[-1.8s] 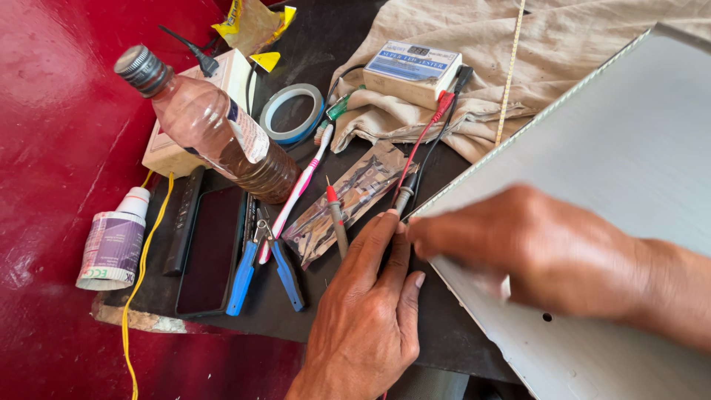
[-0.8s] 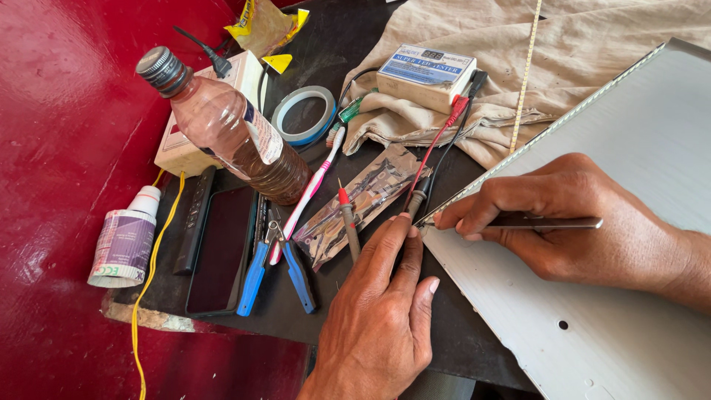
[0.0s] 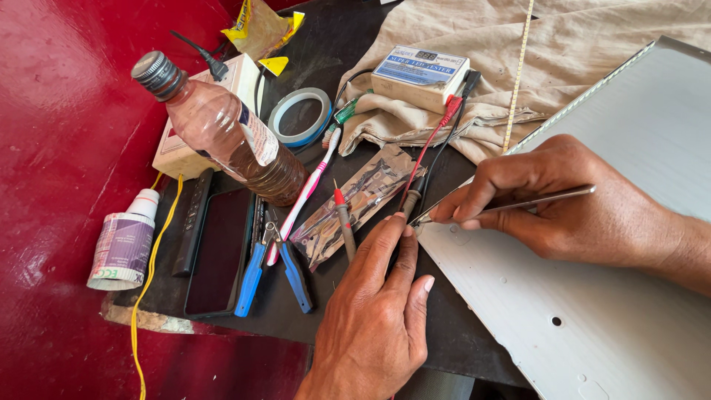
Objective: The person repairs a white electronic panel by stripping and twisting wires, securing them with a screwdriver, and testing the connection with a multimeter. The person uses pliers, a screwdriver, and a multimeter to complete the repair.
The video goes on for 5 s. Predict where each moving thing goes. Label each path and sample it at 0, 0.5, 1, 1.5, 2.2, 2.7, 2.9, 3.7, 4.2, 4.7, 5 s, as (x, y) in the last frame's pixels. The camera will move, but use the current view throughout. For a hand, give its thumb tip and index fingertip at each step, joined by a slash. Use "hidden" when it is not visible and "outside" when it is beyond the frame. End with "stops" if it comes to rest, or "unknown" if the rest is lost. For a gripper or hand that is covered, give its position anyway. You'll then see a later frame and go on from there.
metal tweezers: (517, 204) (506, 195) (458, 171) (484, 128) (468, 152) (493, 173) (495, 182) (635, 86) outside hidden hidden
left hand: (427, 280)/(408, 238) (425, 279)/(406, 235) (426, 280)/(408, 238) (424, 278)/(407, 235) (426, 278)/(407, 236) (425, 280)/(405, 239) (425, 282)/(405, 240) (431, 297)/(413, 249) (388, 299)/(356, 228) (208, 322)/(141, 273) (143, 279)/(88, 243)
right hand: (480, 226)/(468, 232) (472, 215)/(460, 222) (432, 200)/(434, 199) (447, 158)/(438, 157) (442, 184)/(439, 184) (460, 211)/(466, 213) (470, 221)/(474, 224) (533, 126)/(523, 108) outside (607, 116)/(608, 86) (533, 241)/(514, 206)

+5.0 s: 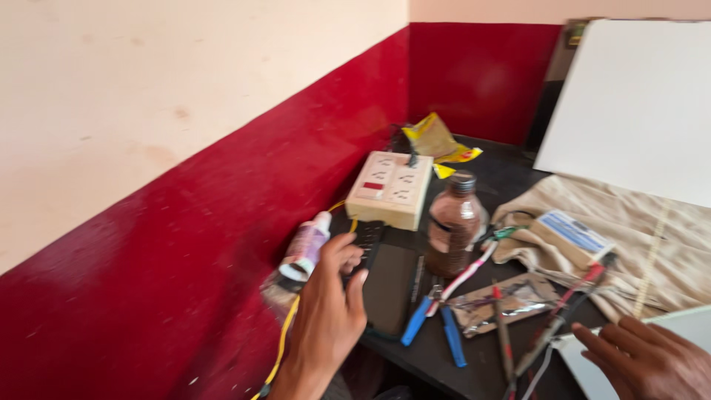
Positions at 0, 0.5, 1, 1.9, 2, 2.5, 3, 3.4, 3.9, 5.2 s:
grey test probe with black tip and lead: (540, 344) (540, 344) (540, 344) (696, 391) (675, 389) (658, 378) (659, 389) (651, 385) (639, 380) (638, 379)
grey test probe with red tip and lead: (503, 336) (503, 336) (503, 336) (495, 339) (500, 338) (531, 362) (538, 359) stops
left hand: (363, 274)/(349, 235) (374, 170)/(384, 159) (352, 203)/(369, 189) (487, 340)/(498, 332) (491, 339)/(501, 327) (530, 360)/(534, 349) (540, 359)/(540, 348) (535, 359)/(539, 349) stops
right hand: (590, 359)/(582, 328) (590, 370)/(568, 340) (552, 384)/(507, 334) (655, 374)/(678, 370) (645, 379)/(654, 369) (628, 369)/(609, 350) (626, 377)/(616, 354) (618, 375)/(608, 352) (609, 372)/(599, 349) (607, 371)/(596, 351)

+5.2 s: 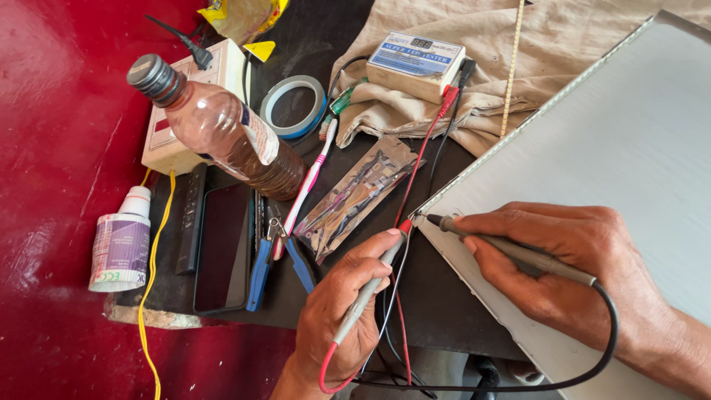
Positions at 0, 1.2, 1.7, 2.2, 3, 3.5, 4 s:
grey test probe with black tip and lead: (512, 250) (512, 229) (517, 241) (509, 224) (516, 216) (502, 235) (489, 279)
grey test probe with red tip and lead: (370, 286) (367, 286) (374, 251) (378, 246) stops
left hand: (383, 272)/(380, 262) (376, 274)/(375, 263) (419, 279)/(411, 240) (425, 275)/(416, 230) (424, 273)/(415, 226) stops
right hand: (477, 252)/(464, 229) (470, 233)/(459, 215) (472, 239)/(468, 225) (465, 230)/(458, 220) (467, 218)/(467, 214) (465, 238)/(453, 217) (473, 282)/(447, 241)

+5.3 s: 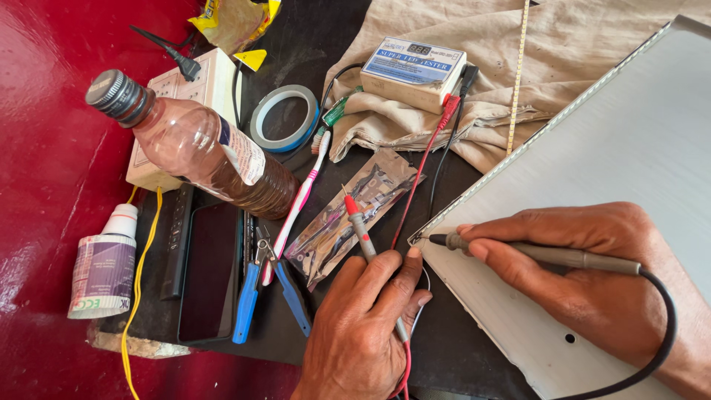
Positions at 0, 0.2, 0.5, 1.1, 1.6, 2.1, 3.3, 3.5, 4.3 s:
grey test probe with black tip and lead: (535, 253) (534, 255) (530, 254) (526, 240) (528, 249) (531, 252) (523, 230) (547, 206) (576, 226)
grey test probe with red tip and lead: (375, 267) (375, 267) (375, 268) (374, 268) (374, 268) (372, 267) (373, 267) (373, 266) (399, 254)
left hand: (424, 303)/(416, 253) (424, 302)/(416, 252) (425, 303)/(416, 254) (424, 302)/(415, 254) (423, 303)/(416, 255) (420, 302)/(413, 254) (420, 303)/(414, 253) (420, 302)/(413, 251) (434, 295)/(438, 249)
right hand: (481, 256)/(476, 238) (481, 257)/(471, 238) (482, 258)/(470, 238) (482, 253)/(466, 239) (486, 260)/(465, 240) (484, 259)/(468, 237) (470, 247)/(465, 228) (489, 216)/(481, 205) (516, 238)/(506, 211)

